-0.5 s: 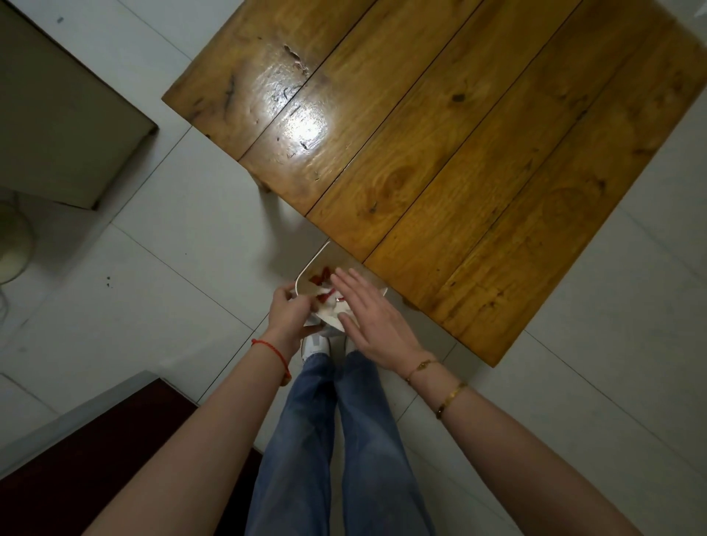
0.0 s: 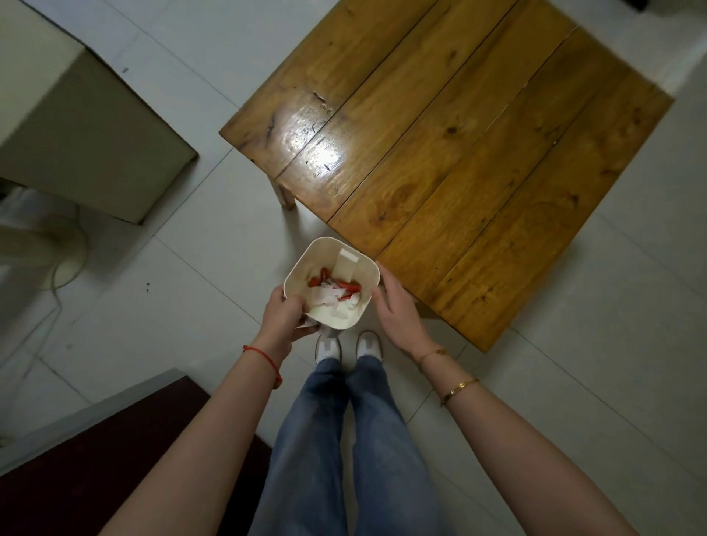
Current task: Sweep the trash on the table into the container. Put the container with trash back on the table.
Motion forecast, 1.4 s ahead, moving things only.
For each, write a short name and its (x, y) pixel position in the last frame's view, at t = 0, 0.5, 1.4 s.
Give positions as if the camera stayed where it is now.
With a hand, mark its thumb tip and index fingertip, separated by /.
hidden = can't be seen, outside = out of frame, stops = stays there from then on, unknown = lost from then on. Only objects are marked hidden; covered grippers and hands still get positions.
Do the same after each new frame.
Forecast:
white square plastic container: (330, 283) (390, 223) (451, 88)
left hand: (303, 311)/(301, 285) (349, 221)/(357, 222) (419, 76)/(417, 80)
right hand: (371, 284)/(370, 262) (439, 230)/(438, 210) (492, 88)/(495, 83)

